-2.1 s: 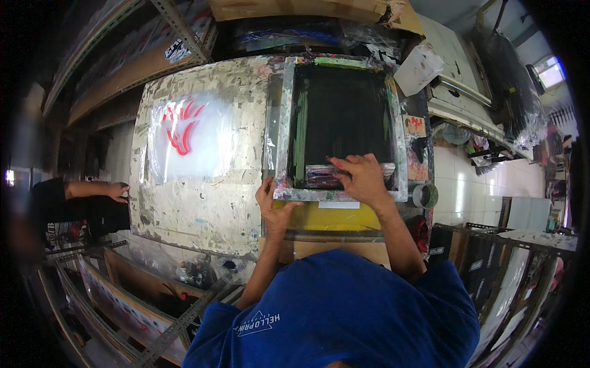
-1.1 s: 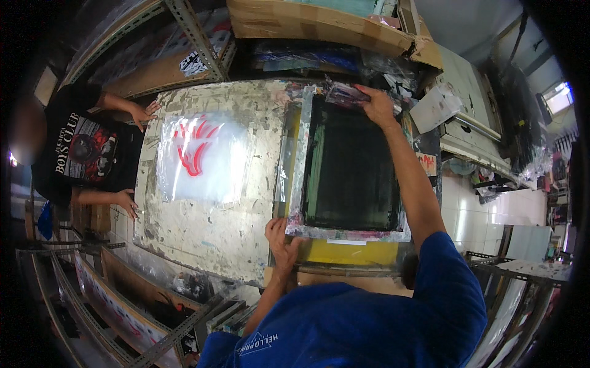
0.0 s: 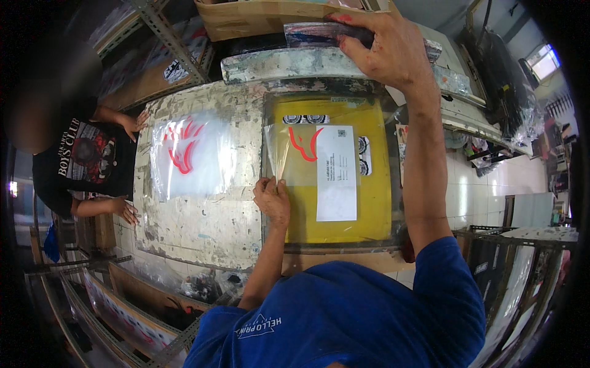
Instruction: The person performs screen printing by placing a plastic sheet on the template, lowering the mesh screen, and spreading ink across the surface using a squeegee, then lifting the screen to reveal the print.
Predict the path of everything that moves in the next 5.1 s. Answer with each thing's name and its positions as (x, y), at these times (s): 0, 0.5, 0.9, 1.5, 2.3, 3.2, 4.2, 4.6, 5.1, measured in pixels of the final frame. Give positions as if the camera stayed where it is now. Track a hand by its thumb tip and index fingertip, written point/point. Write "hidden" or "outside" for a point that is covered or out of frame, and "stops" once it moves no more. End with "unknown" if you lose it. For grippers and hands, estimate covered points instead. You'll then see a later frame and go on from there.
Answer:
ink-stained squeegee: (328, 36) (332, 27) (334, 28) (331, 24) (326, 25) (324, 28) (327, 29) (332, 70) (339, 189)
mesh printing screen frame: (336, 70) (331, 57) (329, 60) (329, 52) (328, 57) (326, 62) (328, 61) (338, 101) (334, 141)
clear plastic sheet with red design: (310, 158) (270, 156) (206, 197) hidden hidden hidden hidden hidden hidden
clear plastic sheet with red design: hidden hidden hidden (201, 164) (312, 157) stops
left hand: (281, 181)/(271, 179) (230, 185)/(233, 184) (178, 222)/(170, 226) (233, 175)/(230, 171) (335, 177)/(331, 155) (338, 175)/(331, 153) (333, 175)/(329, 153) (312, 157)/(274, 132) (296, 215)/(276, 197)
right hand: (345, 42)/(338, 20) (347, 31)/(347, 10) (347, 30)/(341, 12) (346, 27)/(343, 11) (341, 29)/(340, 11) (344, 29)/(338, 10) (347, 29)/(341, 13) (344, 79)/(338, 52) (335, 196)/(324, 174)

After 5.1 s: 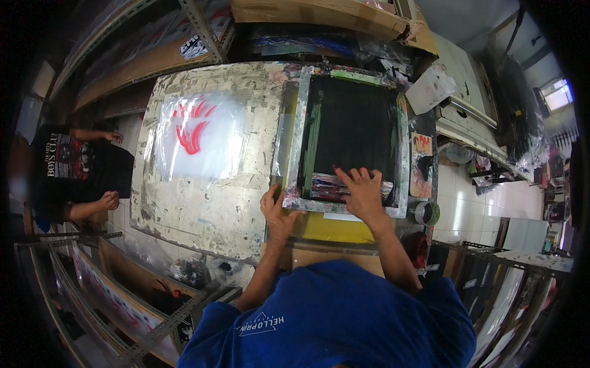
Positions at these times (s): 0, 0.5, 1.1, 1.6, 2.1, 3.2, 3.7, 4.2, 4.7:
ink-stained squeegee: (350, 189) (356, 101) (362, 113) (384, 91) (367, 34) (385, 34) (378, 28) (377, 28) (374, 32)
mesh printing screen frame: (351, 140) (348, 142) (352, 138) (381, 111) (381, 74) (373, 62) (370, 56) (366, 57) (367, 62)
clear plastic sheet with red design: hidden hidden hidden hidden hidden (198, 148) (307, 159) (323, 150) (323, 151)
left hand: (303, 209)/(285, 188) (302, 215)/(285, 195) (303, 209)/(284, 190) (298, 131)/(277, 111) (292, 159)/(292, 164) (227, 157)/(225, 156) (330, 181)/(325, 160) (342, 175)/(341, 154) (343, 171)/(339, 148)
right hand: (345, 195)/(338, 172) (356, 107)/(348, 86) (369, 117)/(367, 96) (383, 102)/(385, 72) (374, 43)/(380, 24) (395, 41)/(396, 23) (387, 35)/(389, 16) (386, 38)/(389, 19) (382, 41)/(386, 19)

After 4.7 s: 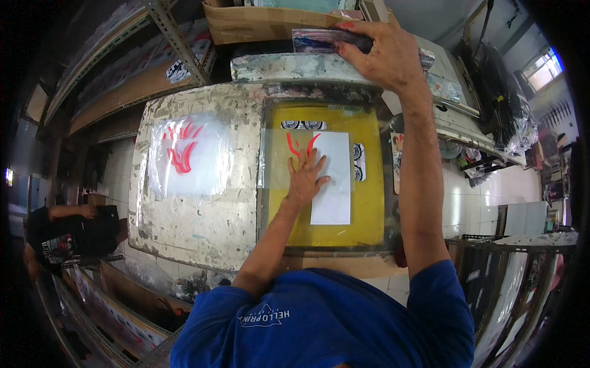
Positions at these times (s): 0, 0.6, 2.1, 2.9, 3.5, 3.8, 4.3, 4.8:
ink-stained squeegee: (334, 41) (340, 183) (350, 172) (338, 47) (345, 47) (347, 46) (344, 46) (339, 44)
mesh printing screen frame: (330, 71) (331, 145) (331, 135) (330, 76) (330, 77) (332, 76) (329, 72) (328, 73)
clear plastic sheet with red design: (307, 160) hidden hidden (309, 158) (228, 198) hidden hidden hidden
clear plastic sheet with red design: hidden hidden hidden hidden hidden hidden (203, 172) (296, 164)
left hand: (328, 178)/(322, 156) (298, 217)/(272, 191) (290, 204)/(264, 185) (277, 175)/(276, 174) (188, 218)/(187, 217) (193, 191)/(181, 189) (230, 170)/(227, 169) (321, 183)/(316, 163)
right hand: (341, 49)/(345, 27) (333, 185)/(327, 165) (350, 177)/(337, 155) (346, 55)/(346, 32) (356, 52)/(356, 32) (360, 52)/(358, 30) (362, 49)/(357, 30) (348, 51)/(350, 30)

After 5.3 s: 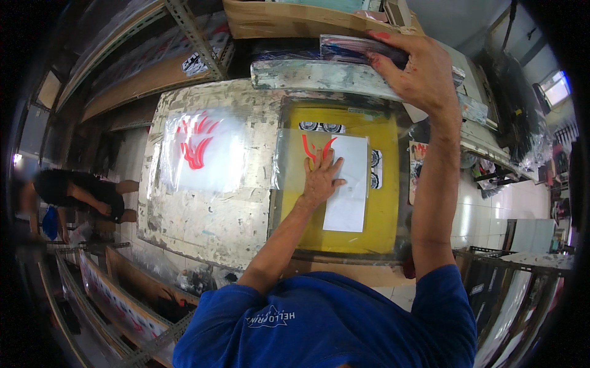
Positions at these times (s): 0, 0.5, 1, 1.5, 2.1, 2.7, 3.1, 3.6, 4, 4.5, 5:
ink-stained squeegee: (363, 51) (363, 53) (362, 104) (354, 201) (358, 107) (352, 135) (367, 123) (366, 61) stops
mesh printing screen frame: (352, 81) (353, 84) (358, 117) (348, 151) (345, 152) (348, 149) (366, 128) (362, 92) (350, 91) stops
clear plastic sheet with red design: (321, 163) (323, 162) (325, 171) (325, 171) (325, 171) (325, 171) (325, 171) (324, 163) (273, 170) (197, 195) hidden
left hand: (344, 182)/(340, 159) (346, 181)/(342, 159) (328, 172)/(293, 140) (306, 224)/(284, 198) (304, 227)/(287, 206) (303, 222)/(283, 203) (288, 163)/(262, 142) (288, 180)/(286, 182) (227, 188)/(232, 190) (176, 212)/(165, 217) (231, 171)/(227, 171)
right hand: (372, 59)/(376, 39) (371, 62)/(374, 40) (371, 112)/(370, 83) (345, 203)/(340, 184) (354, 112)/(348, 94) (362, 143)/(361, 119) (368, 136)/(370, 99) (370, 69)/(373, 44) (373, 69)/(375, 45) (381, 70)/(378, 45) (379, 68)/(376, 44)

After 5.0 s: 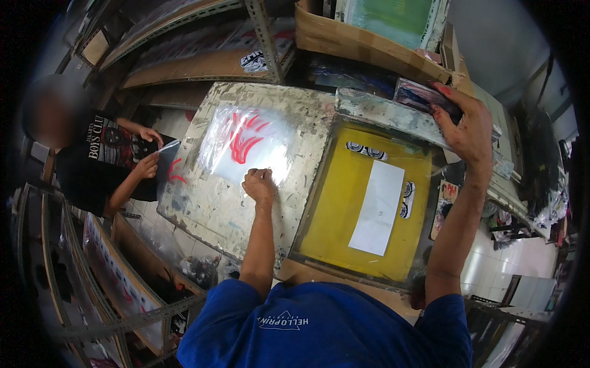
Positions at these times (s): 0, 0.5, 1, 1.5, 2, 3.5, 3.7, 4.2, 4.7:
ink-stained squeegee: (427, 100) (426, 97) (424, 100) (423, 101) (423, 103) (399, 125) (399, 124) (402, 196) (426, 92)
mesh printing screen frame: (410, 121) (410, 119) (412, 124) (412, 126) (412, 129) (383, 179) (383, 180) (396, 168) (416, 122)
clear plastic sheet with red design: (247, 155) (321, 188) (358, 184) (360, 183) (359, 184) hidden hidden hidden (358, 186)
left hand: (269, 172)/(265, 171) (341, 214)/(341, 195) (377, 213)/(379, 192) (378, 213)/(380, 190) (378, 208)/(380, 185) (328, 241)/(317, 218) (326, 240)/(316, 218) (330, 208)/(314, 188) (322, 195)/(314, 191)
right hand: (436, 108)/(437, 86) (433, 105)/(437, 84) (433, 112)/(435, 89) (429, 112)/(433, 89) (428, 113)/(433, 90) (397, 127)/(395, 112) (399, 129)/(398, 113) (406, 202)/(404, 174) (446, 102)/(442, 79)

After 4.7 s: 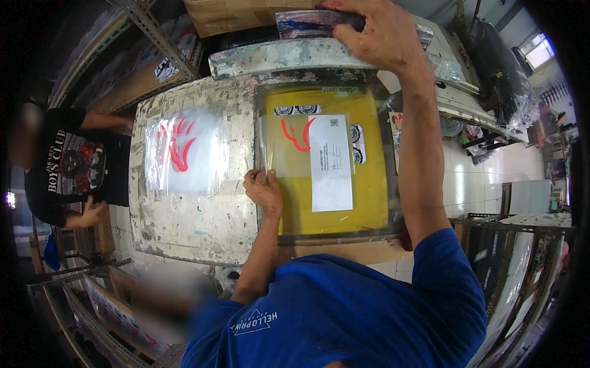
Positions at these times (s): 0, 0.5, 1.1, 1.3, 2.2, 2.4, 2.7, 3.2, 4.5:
ink-stained squeegee: (323, 25) (325, 18) (332, 16) (334, 16) (326, 18) (327, 19) (325, 20) (334, 150) (325, 75)
mesh printing screen frame: (323, 61) (315, 52) (321, 51) (322, 50) (317, 51) (319, 51) (318, 54) (328, 119) (327, 138)
clear plastic sheet with red design: (304, 147) (253, 149) hidden hidden hidden hidden hidden hidden hidden
clear plastic sheet with red design: hidden hidden (189, 164) (190, 162) (303, 144) (304, 144) (303, 145) hidden hidden
left hand: (271, 170)/(262, 169) (213, 175)/(216, 175) (211, 176)/(202, 172) (217, 173)/(214, 172) (323, 164)/(318, 143) (325, 163)/(319, 140) (325, 161)/(317, 136) (294, 190)/(259, 162) (286, 212)/(271, 197)
right hand: (348, 26)/(339, 4) (352, 21)/outside (351, 21)/(349, 3) (350, 22)/(348, 3) (346, 22)/(340, 1) (347, 22)/(339, 1) (345, 24)/(337, 2) (338, 152)/(328, 126) (325, 78)/(318, 64)

